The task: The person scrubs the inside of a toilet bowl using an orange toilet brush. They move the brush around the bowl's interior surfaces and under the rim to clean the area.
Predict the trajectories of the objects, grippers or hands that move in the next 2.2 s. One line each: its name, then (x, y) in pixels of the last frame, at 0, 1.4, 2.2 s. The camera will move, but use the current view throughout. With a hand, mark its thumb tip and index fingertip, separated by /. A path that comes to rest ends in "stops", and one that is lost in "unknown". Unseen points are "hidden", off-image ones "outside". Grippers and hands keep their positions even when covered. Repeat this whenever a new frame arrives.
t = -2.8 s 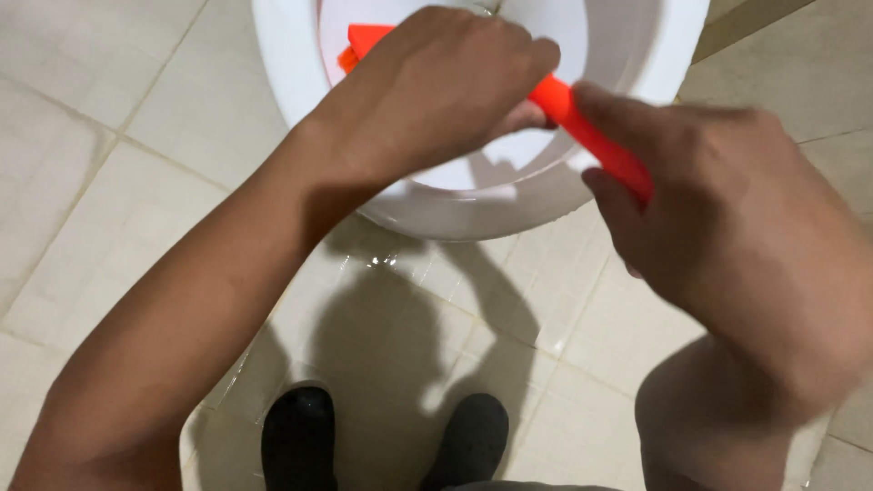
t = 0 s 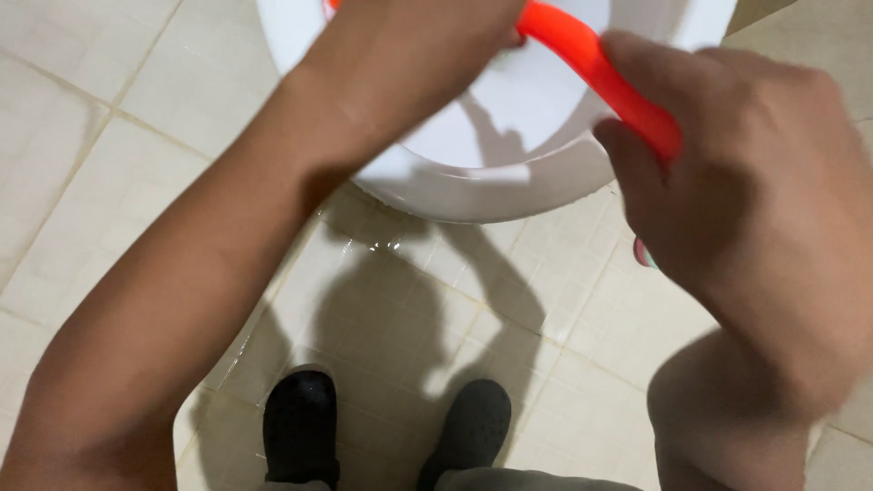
orange toilet brush: (552, 27) (621, 17) (615, 21)
left hand: (519, 37)/(516, 6) (601, 42)/(584, 32) (621, 62)/(622, 18)
right hand: (609, 131)/(610, 34) (686, 130)/(702, 82) (637, 95)/(658, 36)

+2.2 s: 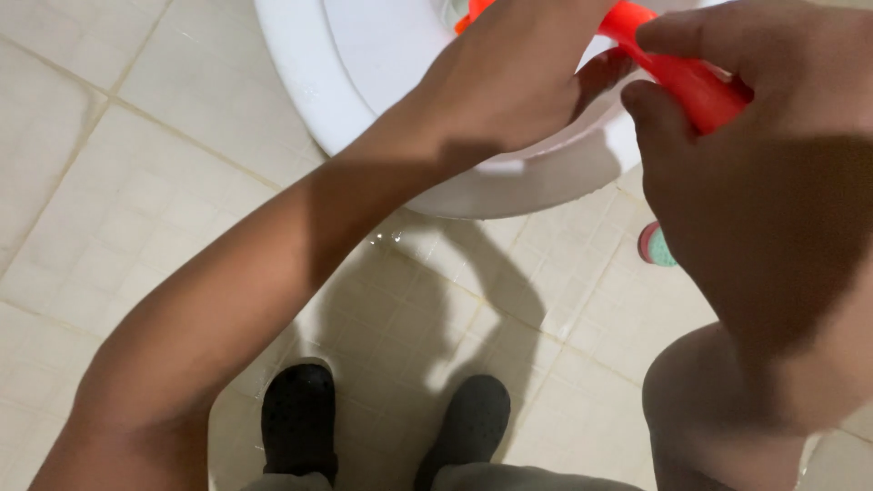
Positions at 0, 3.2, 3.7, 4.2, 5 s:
orange toilet brush: (630, 27) (670, 42) (697, 30) (668, 47) (667, 37)
right hand: (653, 103)/(676, 47) (637, 87)/(674, 16) (701, 114)/(758, 53) (643, 82)/(682, 17) (685, 144)/(676, 94)

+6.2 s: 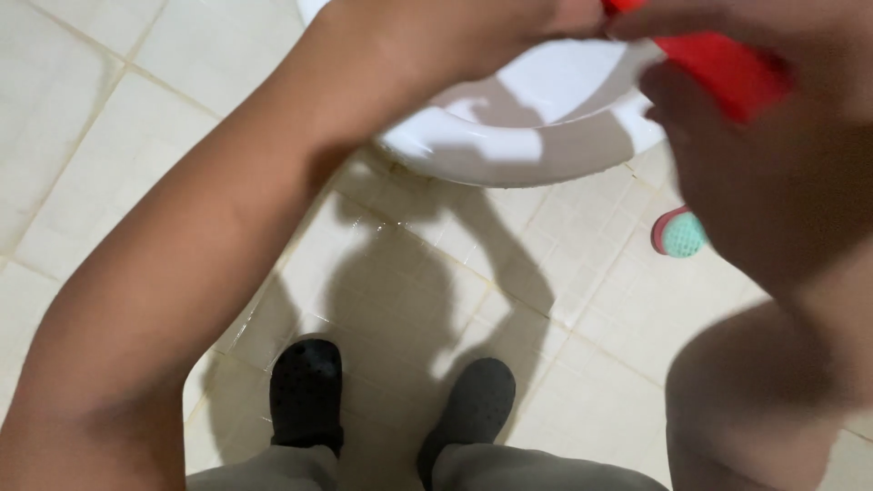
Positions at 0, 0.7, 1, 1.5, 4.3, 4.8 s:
orange toilet brush: (689, 48) (673, 73) (673, 80) (642, 50) hidden (524, 4)
left hand: (604, 24)/(589, 8) (579, 5)/(569, 10) unknown
right hand: (683, 93)/(674, 61) (641, 91)/(620, 49) (647, 103)/(618, 50) (652, 127)/(634, 107) unknown

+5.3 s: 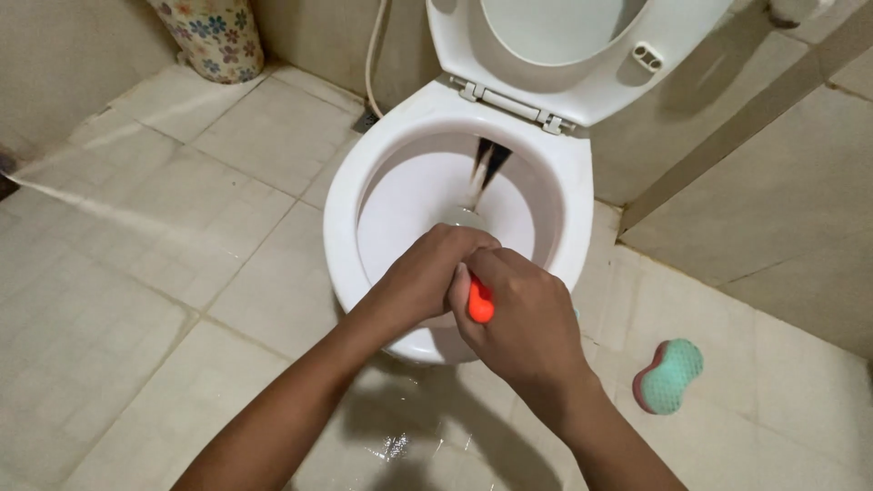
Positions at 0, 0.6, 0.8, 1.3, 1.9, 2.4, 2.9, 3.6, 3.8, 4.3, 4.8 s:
orange toilet brush: (479, 296) (472, 286) (478, 295) (466, 273) (486, 290) (503, 283) (487, 275) (486, 300) (477, 297) (481, 301) (486, 319)
left hand: (479, 279)/(489, 267) (480, 276)/(483, 268) (482, 281)/(492, 263) (467, 267)/(476, 255) (475, 277)/(488, 264) (492, 274)/(501, 264) (489, 273)/(491, 261) (499, 283)/(506, 274) (499, 286)/(500, 275) (492, 287)/(498, 263) (484, 294)/(487, 289)
right hand: (458, 277)/(467, 275) (454, 272)/(465, 270) (458, 273)/(467, 272) (450, 264)/(459, 262) (462, 271)/(473, 264) (473, 273)/(478, 263) (463, 268)/(475, 265) (465, 286)/(476, 274) (462, 286)/(476, 277) (459, 288)/(473, 273) (459, 296)/(466, 272)

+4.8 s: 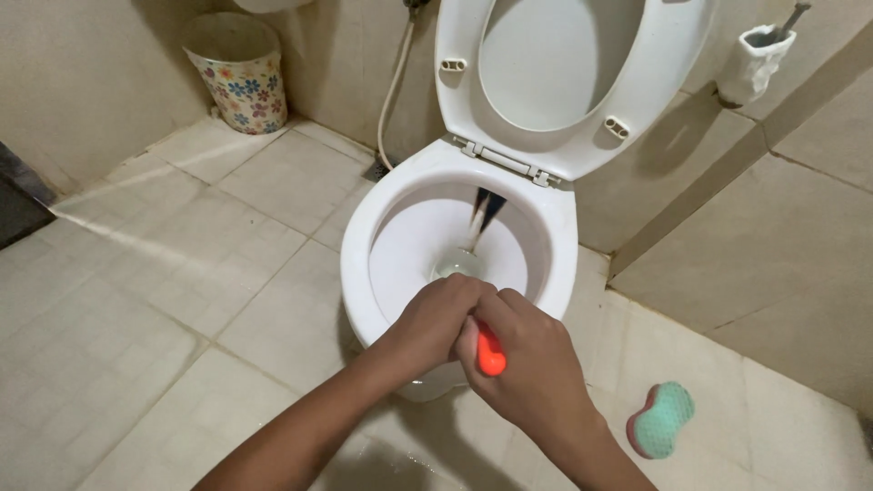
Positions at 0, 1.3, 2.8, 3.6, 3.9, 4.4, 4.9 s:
orange toilet brush: (487, 345) (455, 338) (463, 353) (456, 343) (458, 356) (448, 342) (453, 339)
left hand: (485, 324)/(487, 320) (451, 304)/(446, 311) (440, 320)/(437, 317) (440, 315)/(438, 312) (440, 315)/(436, 313) (441, 312)/(435, 311) (444, 309)/(438, 309)
right hand: (463, 324)/(469, 303) (437, 333)/(445, 321) (443, 340)/(443, 326) (438, 333)/(439, 316) (439, 338)/(438, 322) (433, 334)/(434, 317) (434, 331)/(437, 314)

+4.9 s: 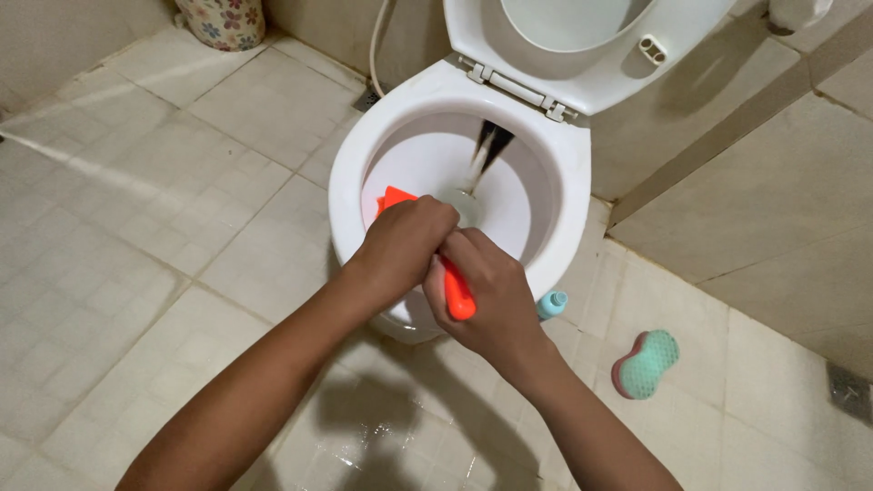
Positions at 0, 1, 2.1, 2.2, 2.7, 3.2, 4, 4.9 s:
orange toilet brush: (452, 278) (456, 286) (450, 285) (454, 295) (457, 300) (449, 289) (452, 307) (455, 307)
right hand: (432, 269)/(437, 251) (435, 271)/(437, 255) (433, 271)/(434, 255) (434, 277)/(432, 259) (438, 278)/(437, 264) (431, 271)/(431, 256) (433, 281)/(433, 268) (436, 284)/(436, 269)

